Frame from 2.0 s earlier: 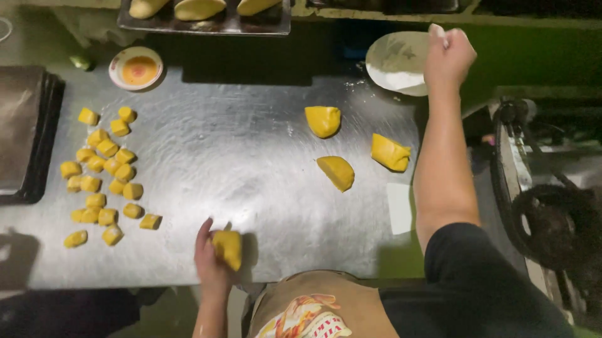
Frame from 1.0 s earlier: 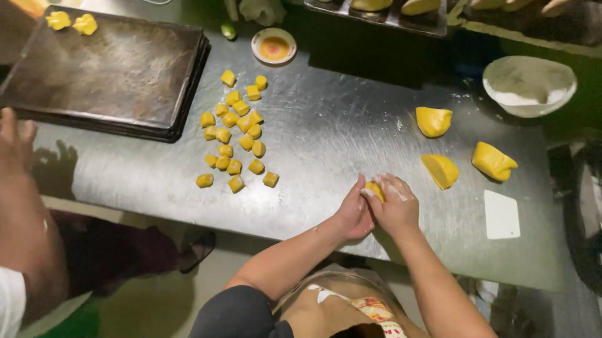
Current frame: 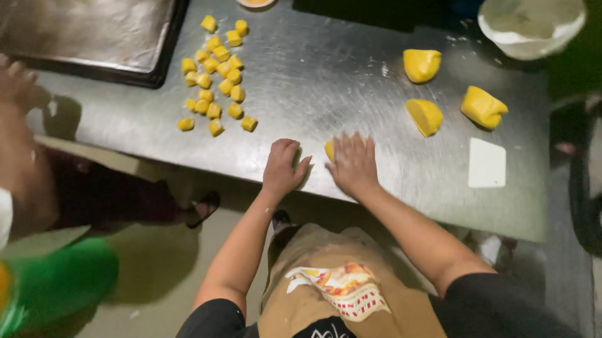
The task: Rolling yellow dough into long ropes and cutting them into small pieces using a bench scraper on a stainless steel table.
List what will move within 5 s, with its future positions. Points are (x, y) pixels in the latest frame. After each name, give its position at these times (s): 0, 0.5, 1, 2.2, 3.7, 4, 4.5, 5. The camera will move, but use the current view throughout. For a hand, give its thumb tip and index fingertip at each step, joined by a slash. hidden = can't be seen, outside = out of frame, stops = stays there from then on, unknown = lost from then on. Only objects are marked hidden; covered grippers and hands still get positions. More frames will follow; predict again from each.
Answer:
yellow dough portion: (333, 150) (343, 168) (336, 141) (340, 136) (362, 181) (363, 179) (361, 158) (370, 181)
left hand: (310, 158)/(299, 146) (354, 196)/(348, 175) (358, 140)/(351, 116) (347, 126)/(329, 104) (313, 177)/(304, 156) (305, 176)/(299, 157) (346, 146)/(323, 115) (371, 213)/(357, 177)
right hand: (326, 159)/(336, 136) (335, 187)/(332, 160) (357, 153)/(356, 131) (351, 131)/(357, 107) (410, 188)/(412, 175) (422, 182)/(420, 166) (375, 141)/(390, 127) (473, 165)/(515, 163)

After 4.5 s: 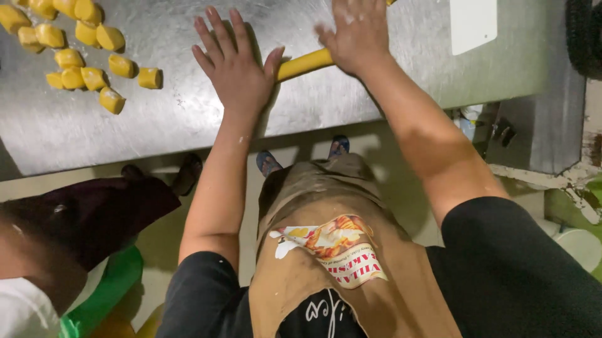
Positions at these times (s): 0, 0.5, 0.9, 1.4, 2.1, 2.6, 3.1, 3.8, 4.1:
yellow dough portion: (307, 63) (311, 96) (307, 97) (328, 90) (297, 103) (327, 93) (326, 96) (341, 89) (333, 89)
white plastic bench scraper: (473, 25) (474, 0) (432, 39) (378, 90) (271, 115) (227, 114) (220, 108) (247, 94) (260, 89)
left hand: (284, 50)/(234, 14) (341, 127)/(311, 89) (370, 89)/(369, 65) (278, 112)/(278, 100) (249, 147)/(221, 111) (246, 131)/(237, 105) (242, 131)/(233, 111) (251, 123)/(243, 102) (232, 118)/(222, 102)
right hand: (319, 27)/outside (453, 11)/outside (418, 67)/(419, 68) (393, 92)/(399, 82) (284, 111)/(295, 104) (246, 117)/(250, 99) (236, 115)/(250, 116) (262, 95)/(271, 72) (276, 73)/(283, 67)

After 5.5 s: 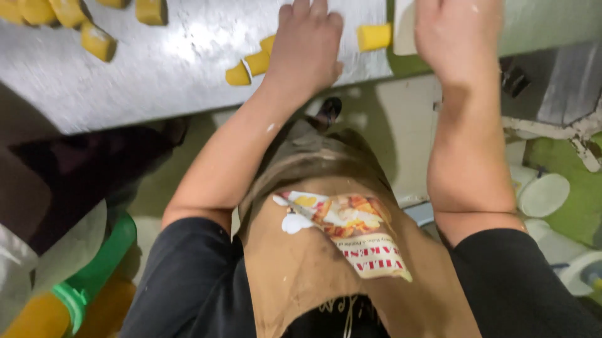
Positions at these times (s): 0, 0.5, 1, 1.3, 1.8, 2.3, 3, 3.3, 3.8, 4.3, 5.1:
yellow dough portion: (375, 37) (375, 37) (411, 24) (426, 20) hidden hidden hidden hidden hidden hidden hidden
white plastic bench scraper: hidden hidden (427, 29) (442, 8) outside outside stops
handful of cut yellow dough pieces: hidden hidden hidden hidden hidden (367, 46) (109, 31) (11, 11) hidden hidden hidden
handful of cut yellow dough pieces: (254, 64) (254, 64) (254, 64) (254, 64) (254, 64) (254, 64) (254, 64) (254, 64) (298, 43) outside hidden
left hand: (342, 61)/(335, 28) (373, 64)/(364, 28) (400, 60)/(396, 11) (396, 49)/(392, 18) (432, 21)/(423, 1) (333, 65)/(321, 39) (67, 26)/(71, 17) (80, 33)/outside (284, 45)/(275, 34) outside outside

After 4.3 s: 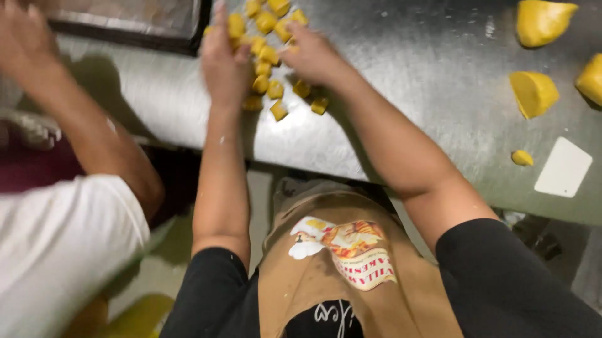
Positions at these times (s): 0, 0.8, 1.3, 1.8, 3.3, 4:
yellow dough wedge: (533, 93) (540, 97) (558, 154) (556, 153) (464, 165) (467, 149)
left hand: (248, 50)/(222, 10) (544, 112)/(548, 82) (560, 193)/(571, 157) (548, 169)/(543, 133) (400, 171)/(396, 153) (395, 167)/(386, 159)
right hand: (276, 55)/(283, 32) (575, 177)/(596, 166) (601, 196)/outside (562, 153)/(555, 130) (435, 188)/(454, 161) (433, 149)/(445, 118)

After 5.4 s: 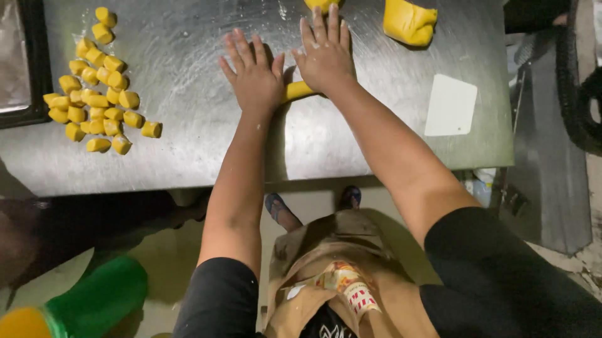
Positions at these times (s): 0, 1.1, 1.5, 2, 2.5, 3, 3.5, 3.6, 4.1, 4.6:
yellow dough wedge: (297, 90) (294, 143) (298, 121) (310, 144) (304, 132) (280, 135) (273, 128) (269, 128) (283, 121) (298, 119)
white plastic bench scraper: (451, 106) (451, 106) (451, 106) (451, 106) (453, 103) (351, 134) (249, 137) (250, 136) (265, 130) (279, 119)
left hand: (286, 60)/(259, 39) (271, 174)/(259, 143) (278, 138)/(261, 106) (341, 176)/(320, 139) (297, 159)/(258, 131) (240, 163)/(223, 138) (248, 156)/(248, 146) (248, 158)/(242, 147) (260, 165)/(253, 136) (270, 148)/(269, 134)
right hand: (292, 56)/(304, 26) (282, 163)/(288, 135) (276, 126)/(288, 95) (426, 115)/(476, 98) (456, 105)/(467, 105) (347, 147)/(359, 128) (249, 154)/(253, 137) (247, 151)/(253, 135) (260, 134)/(271, 122) (279, 124)/(288, 106)

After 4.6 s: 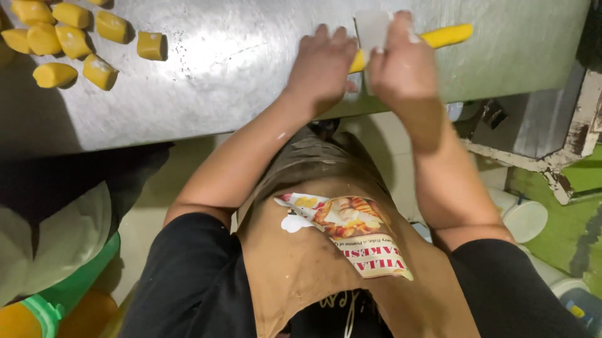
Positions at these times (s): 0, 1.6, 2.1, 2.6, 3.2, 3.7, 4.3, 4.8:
yellow dough wedge: (433, 39) (466, 36) (466, 36) hidden hidden hidden hidden hidden
white plastic bench scraper: (374, 36) (449, 24) (483, 19) (507, 7) outside outside (539, 9) (539, 9)
handful of cut yellow dough pieces: hidden hidden hidden (447, 32) (451, 32) outside (403, 53) outside
left hand: (349, 77)/(346, 56) (398, 71)/(389, 48) (422, 74)/(415, 47) (443, 60)/(442, 20) (448, 43)/(446, 28) (466, 2)/outside (423, 50)/(411, 51) outside
right hand: (382, 44)/(398, 18) outside/(477, 13) outside/(498, 14) unknown

